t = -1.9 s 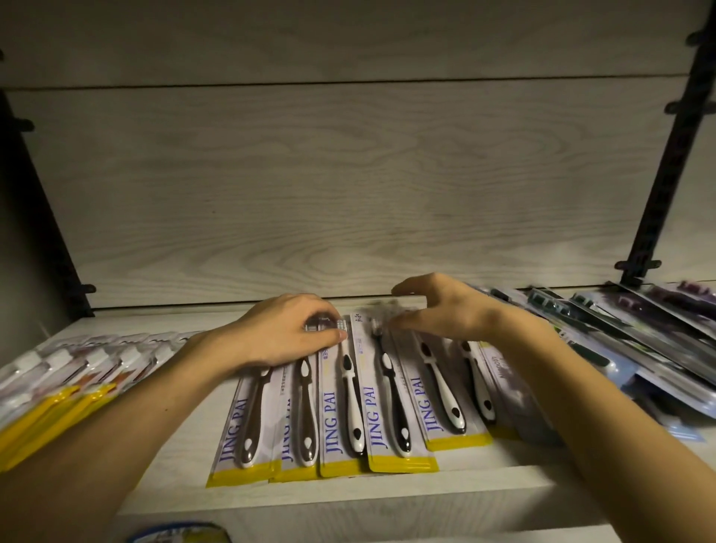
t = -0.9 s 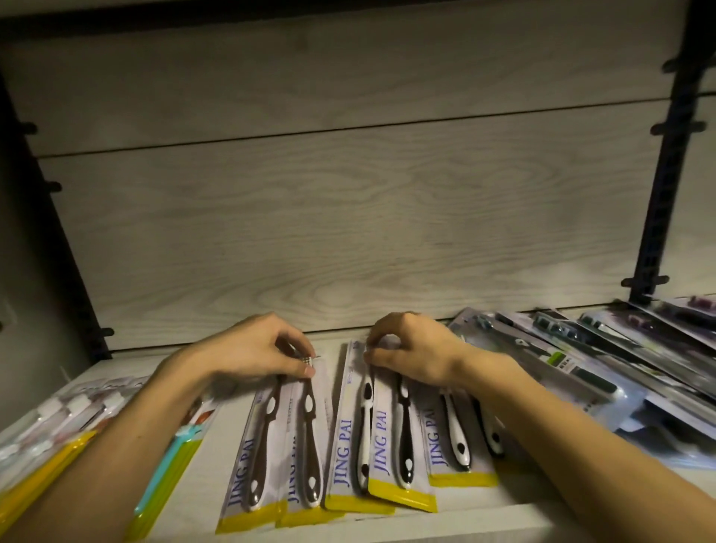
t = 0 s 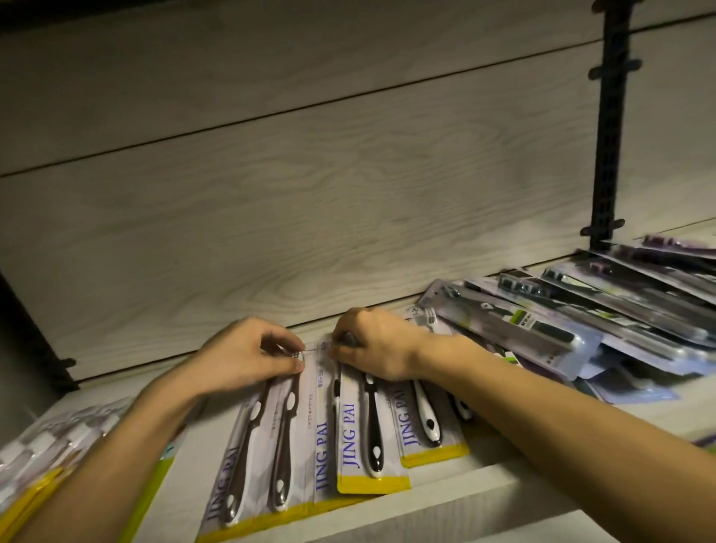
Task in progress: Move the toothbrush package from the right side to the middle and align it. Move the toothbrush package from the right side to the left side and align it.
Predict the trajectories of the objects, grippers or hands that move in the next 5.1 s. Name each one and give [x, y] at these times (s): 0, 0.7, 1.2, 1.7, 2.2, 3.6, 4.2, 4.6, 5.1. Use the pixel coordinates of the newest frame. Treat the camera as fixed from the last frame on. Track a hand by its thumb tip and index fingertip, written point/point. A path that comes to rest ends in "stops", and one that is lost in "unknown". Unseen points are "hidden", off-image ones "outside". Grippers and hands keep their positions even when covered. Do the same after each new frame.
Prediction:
brown JING PAI toothbrush package: [244, 442] [242, 445] [206, 460] stops
brown JING PAI toothbrush package: [285, 431] [282, 434] [290, 429] [248, 447] stops
white JING PAI toothbrush package: [328, 425] [328, 429] [330, 421] [327, 419] [299, 429] [278, 438] stops
black JING PAI toothbrush package: [368, 416] [375, 415] [375, 413] [375, 408] [371, 412] [337, 421] stops
white JING PAI toothbrush package: [421, 397] [421, 397] [421, 397] [421, 397] [421, 397] [393, 403] [387, 407] stops
white JING PAI toothbrush package: [459, 403] [459, 403] [459, 403] [459, 403] [459, 403] [459, 403] [459, 403] [459, 403] [424, 381]
left hand: [302, 368]/[306, 353] [303, 363]/[301, 353] [305, 361]/[302, 349] [333, 357]/[331, 344] [315, 358]/[317, 348] [328, 353]/[330, 345] [334, 349]/[333, 333] [340, 355]/[342, 330] [337, 356]/[342, 337]
right hand: [329, 352]/[340, 347] [318, 362]/[326, 342] [331, 350]/[336, 313] [355, 343]/[363, 337] [352, 351]/[359, 342] [362, 344]/[361, 325] [378, 314]/[371, 297] [371, 333]/[361, 313] [406, 318]/[394, 316]

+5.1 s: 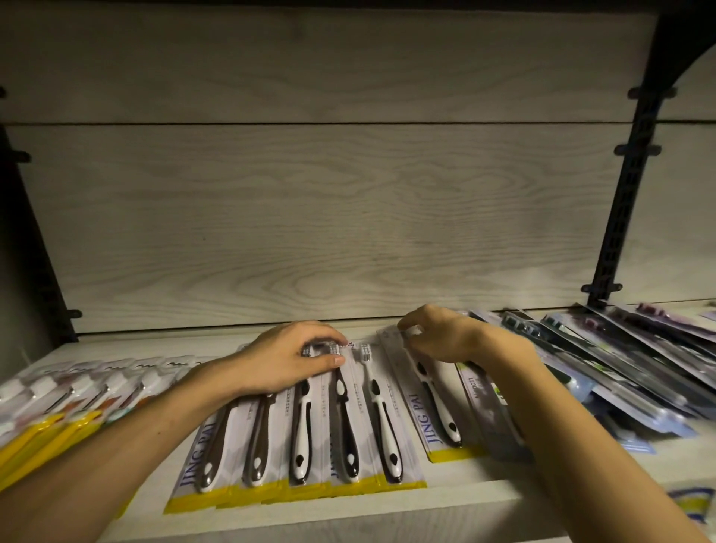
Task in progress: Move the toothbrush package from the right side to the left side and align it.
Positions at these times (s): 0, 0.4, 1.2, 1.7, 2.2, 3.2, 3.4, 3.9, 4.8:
white JING PAI toothbrush package: [383, 413] [372, 412] [357, 413] [370, 419] [372, 420] [373, 410] stops
white JING PAI toothbrush package: [432, 394] [418, 403] [393, 409] [411, 410] stops
green Niepoth toothbrush package: [515, 358] [515, 358] [515, 358] [515, 358] [515, 358] [515, 358] [515, 358] [515, 358] [525, 372]
left hand: [345, 357]/[350, 341] [360, 354]/[355, 337] [333, 324]/[325, 311] [326, 344]/[313, 321] [308, 350]/[308, 347] [315, 367]/[315, 352] [318, 362]/[314, 354] [315, 359]/[308, 353] [562, 318]/[508, 304]
right hand: [413, 335]/[400, 331] [391, 346]/[381, 336] [367, 338]/[362, 322] [330, 360]/[345, 361] [332, 360]/[331, 342] [332, 352]/[331, 338] [333, 351]/[332, 342] [352, 348]/[351, 335] [582, 313]/[559, 300]

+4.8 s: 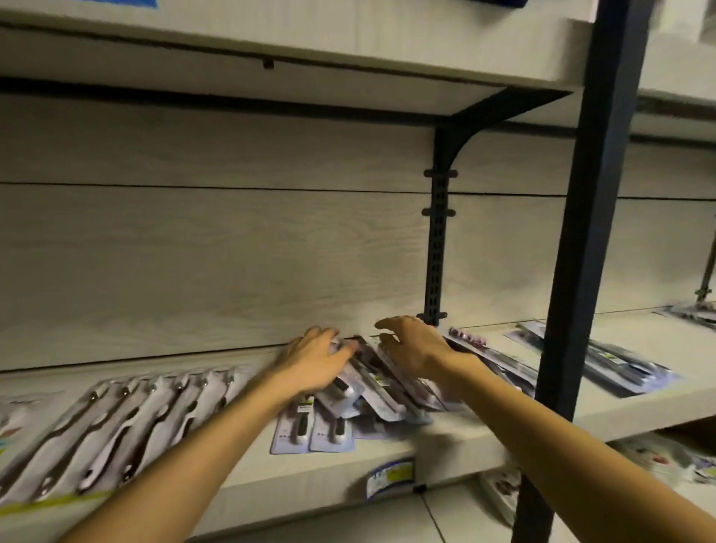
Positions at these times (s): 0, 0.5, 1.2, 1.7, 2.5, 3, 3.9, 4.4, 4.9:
green Niepoth toothbrush package: [336, 386] [335, 390] [329, 392] [333, 391] [330, 382] [303, 388] [312, 410] [296, 408] [285, 418]
green Niepoth toothbrush package: [375, 386] [375, 386] [375, 386] [372, 391] [372, 386] [355, 389] [366, 398] stops
left hand: [362, 342]/[340, 332] [377, 358]/[350, 331] [373, 352]/[342, 329] [352, 350]/[336, 349] [321, 355]/[313, 346] [299, 341]/[298, 332] [306, 365]/[309, 353] [309, 361]/[313, 351] [313, 364]/[320, 354]
right hand: [386, 337]/[379, 327] [399, 348]/[399, 359] [435, 342]/[437, 341] [359, 351]/[358, 351] [345, 338]/[339, 327] [331, 344]/[325, 347] [353, 349]/[351, 345] [353, 354]/[351, 347] [349, 354]/[348, 355]

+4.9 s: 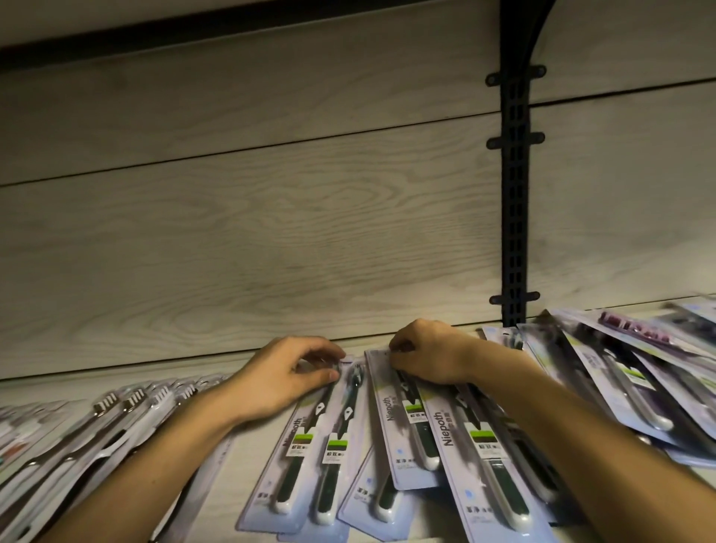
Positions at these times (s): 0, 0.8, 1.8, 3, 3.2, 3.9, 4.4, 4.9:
green Niepoth toothbrush package: [298, 446] [295, 450] [281, 455] [273, 448] [272, 446] [264, 446] [264, 444] [261, 440]
green Niepoth toothbrush package: [336, 448] [337, 450] [321, 456] [310, 448] [309, 447] [298, 447] [302, 444] [295, 438]
green Niepoth toothbrush package: [411, 416] [389, 416] [375, 427] [348, 446] [347, 444] [337, 447] [341, 447] [334, 435]
green Niepoth toothbrush package: [484, 448] [484, 448] [484, 448] [467, 459] [459, 459] [477, 471] [482, 478] [441, 449]
left hand: [336, 372]/[347, 358] [361, 380]/[363, 363] [342, 383]/[340, 368] [349, 374]/[348, 354] [359, 382]/[362, 360] [355, 377]/[358, 364] [348, 376]/[353, 364] [339, 361]/[347, 350]
right hand: [388, 357]/[390, 356] [384, 356]/[390, 347] [372, 360]/[378, 347] [389, 378]/[401, 353] [402, 377]/[416, 355] [390, 373]/[396, 352] [432, 388]/[428, 358] [379, 373]/[385, 355]

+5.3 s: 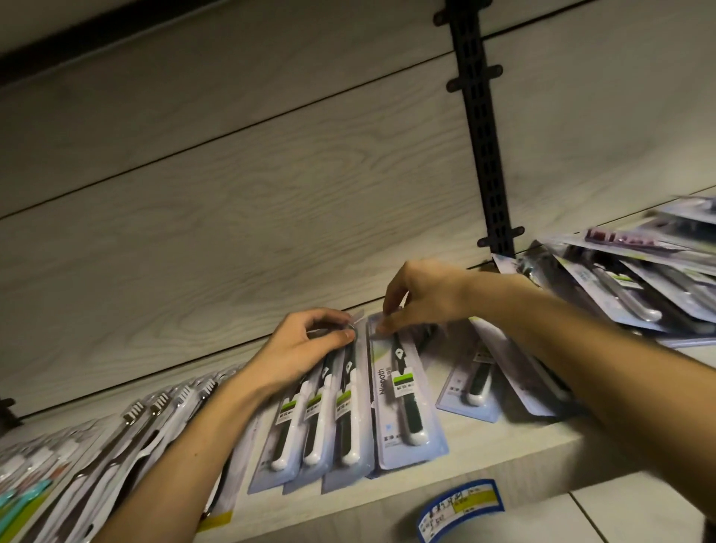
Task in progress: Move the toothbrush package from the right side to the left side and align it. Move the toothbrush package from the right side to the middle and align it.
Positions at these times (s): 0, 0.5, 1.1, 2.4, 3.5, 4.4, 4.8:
green Niepoth toothbrush package: [284, 414] [276, 421] [276, 420] [283, 418] [283, 417] [281, 432] [282, 430]
green Niepoth toothbrush package: [404, 395] [404, 395] [404, 395] [445, 378] [419, 390] [422, 390] [424, 385]
green Niepoth toothbrush package: [404, 386] [388, 385] [388, 386] [391, 395] [381, 402] [386, 403] [389, 399]
left hand: [348, 334]/[352, 323] [348, 334]/[353, 323] [367, 334]/[362, 320] [378, 333]/[376, 324] [375, 335]/[371, 324] [355, 342]/[347, 318] [354, 326]/[355, 332]
right hand: [376, 331]/[385, 318] [371, 328]/[386, 314] [403, 309]/[427, 299] [402, 320]/[398, 309] [383, 330]/[388, 320] [368, 336]/[367, 318] [370, 334]/[369, 326]

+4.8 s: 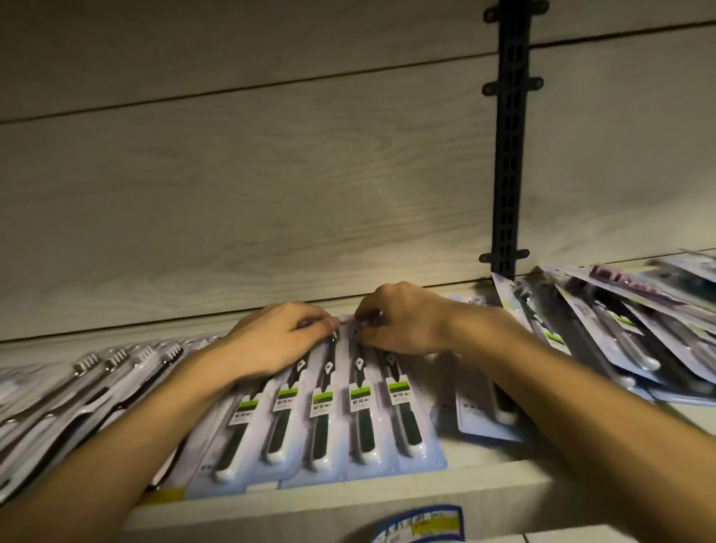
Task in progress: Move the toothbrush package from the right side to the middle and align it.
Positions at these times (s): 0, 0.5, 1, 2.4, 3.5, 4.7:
green Niepoth toothbrush package: [242, 414] [253, 417] [260, 417] [235, 428] stops
green Niepoth toothbrush package: [284, 402] [295, 401] [304, 397] [287, 413] stops
green Niepoth toothbrush package: [322, 403] [333, 399] [337, 391] [341, 405] stops
green Niepoth toothbrush package: [401, 393] [408, 389] [410, 384] [422, 391] stops
green Niepoth toothbrush package: [360, 400] [370, 395] [373, 392] [382, 398] stops
green Niepoth toothbrush package: [490, 390] [490, 390] [490, 390] [495, 382] [462, 365] [461, 377]
left hand: [339, 318]/[338, 324] [347, 328]/[349, 321] [352, 325]/[331, 332] [376, 404]/[361, 350] [414, 329]/[401, 319] [404, 321]/[395, 318]
right hand: [354, 330]/[353, 321] [357, 326]/[350, 312] [367, 326]/[355, 314] [469, 383]/[474, 350] [437, 315]/[432, 315] [422, 313]/[420, 307]

